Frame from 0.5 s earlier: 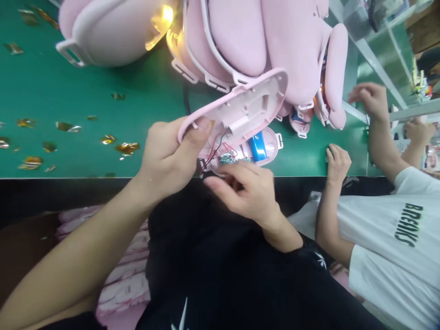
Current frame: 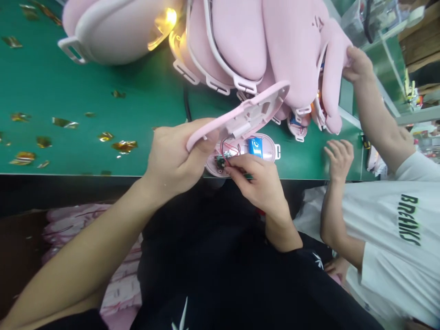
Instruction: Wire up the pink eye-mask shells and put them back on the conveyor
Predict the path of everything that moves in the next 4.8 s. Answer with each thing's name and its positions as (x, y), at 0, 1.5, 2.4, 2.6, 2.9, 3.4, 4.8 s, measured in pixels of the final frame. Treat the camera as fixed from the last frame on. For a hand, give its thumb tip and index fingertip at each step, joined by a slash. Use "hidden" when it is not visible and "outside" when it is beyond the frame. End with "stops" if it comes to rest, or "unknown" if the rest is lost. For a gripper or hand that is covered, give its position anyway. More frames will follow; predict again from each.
pink eye-mask shell: (242, 133) (235, 135) (240, 140) (239, 142) (237, 141) (238, 140) (242, 162)
left hand: (219, 130)/(227, 138) (211, 143)/(225, 136) (216, 147)/(230, 142) (216, 147)/(226, 142) (215, 146)/(226, 142) (214, 143)/(223, 142) (228, 178)/(254, 153)
right hand: (226, 167)/(222, 168) (231, 162)/(227, 163) (233, 170)/(224, 172) (236, 170)/(230, 169) (238, 164)/(229, 166) (236, 161)/(225, 165) (243, 177)/(254, 150)

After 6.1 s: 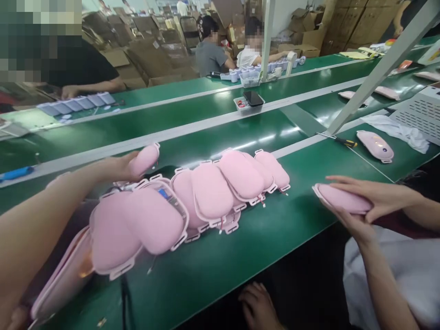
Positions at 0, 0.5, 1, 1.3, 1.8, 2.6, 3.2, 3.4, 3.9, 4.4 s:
pink eye-mask shell: hidden (189, 290) (178, 291) (178, 292) (181, 287) (179, 287) (176, 291) (173, 292) (178, 289) (179, 292)
right hand: (261, 280)/(252, 277) (235, 327)/outside (191, 312)/(192, 274) (175, 291)/(181, 259) (191, 292)/(180, 297) (184, 286)/(190, 281) (189, 282)/(196, 282) (185, 281)/(191, 285) (179, 282)/(189, 281) (137, 329)/(152, 320)

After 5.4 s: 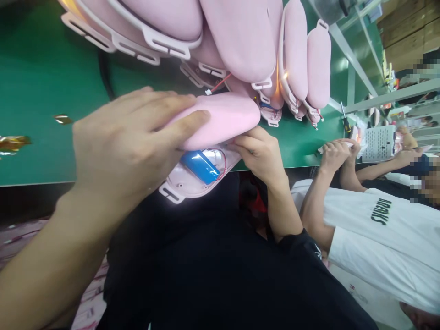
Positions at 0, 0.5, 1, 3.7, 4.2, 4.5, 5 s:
pink eye-mask shell: (210, 138) (215, 146) (216, 146) hidden hidden hidden hidden
pink eye-mask shell: hidden hidden hidden (240, 164) (214, 148) (208, 144) (205, 145)
left hand: (183, 129)/(203, 117) (185, 148)/(206, 136) (188, 147)/(214, 136) (212, 180)/(244, 138) (191, 151)/(192, 124) (165, 125)/(184, 117) (160, 126)/(186, 117)
right hand: (230, 142)/(224, 145) (240, 159)/(235, 161) (239, 155)/(234, 160) unknown

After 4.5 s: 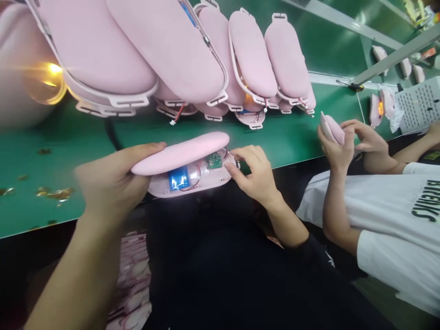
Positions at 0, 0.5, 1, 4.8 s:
pink eye-mask shell: (187, 163) (186, 164) (182, 164) (178, 160)
right hand: (224, 165)/(225, 158) (225, 150)/(224, 152) (205, 153)/(214, 161) (213, 167)/(212, 169)

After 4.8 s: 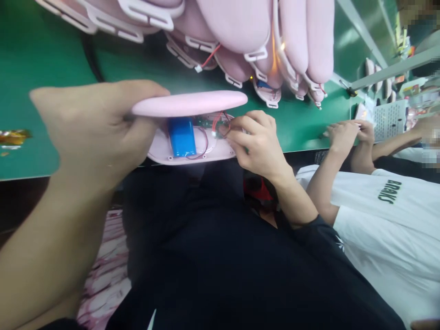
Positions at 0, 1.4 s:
left hand: (152, 105)/(170, 100) (150, 117)/(177, 103)
right hand: (229, 139)/(225, 142) (228, 129)/(219, 134)

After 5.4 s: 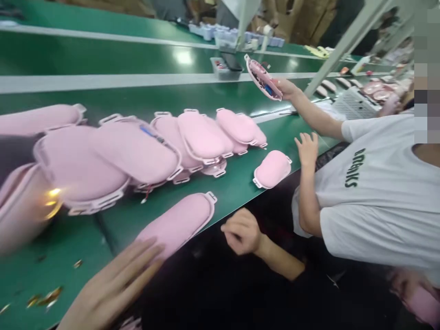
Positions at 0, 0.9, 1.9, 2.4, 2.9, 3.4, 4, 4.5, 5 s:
pink eye-mask shell: hidden (161, 225) (156, 223) (154, 223) (158, 228) (154, 226) (145, 229) (157, 222) (157, 221)
right hand: (222, 235)/(216, 232) (190, 216)/(186, 209) (156, 233)/(161, 238) (158, 238)/(156, 237) (156, 244)/(158, 244) (157, 242)/(147, 246) (131, 258)/(150, 249) (158, 236)/(156, 240) (159, 239)/(163, 236)

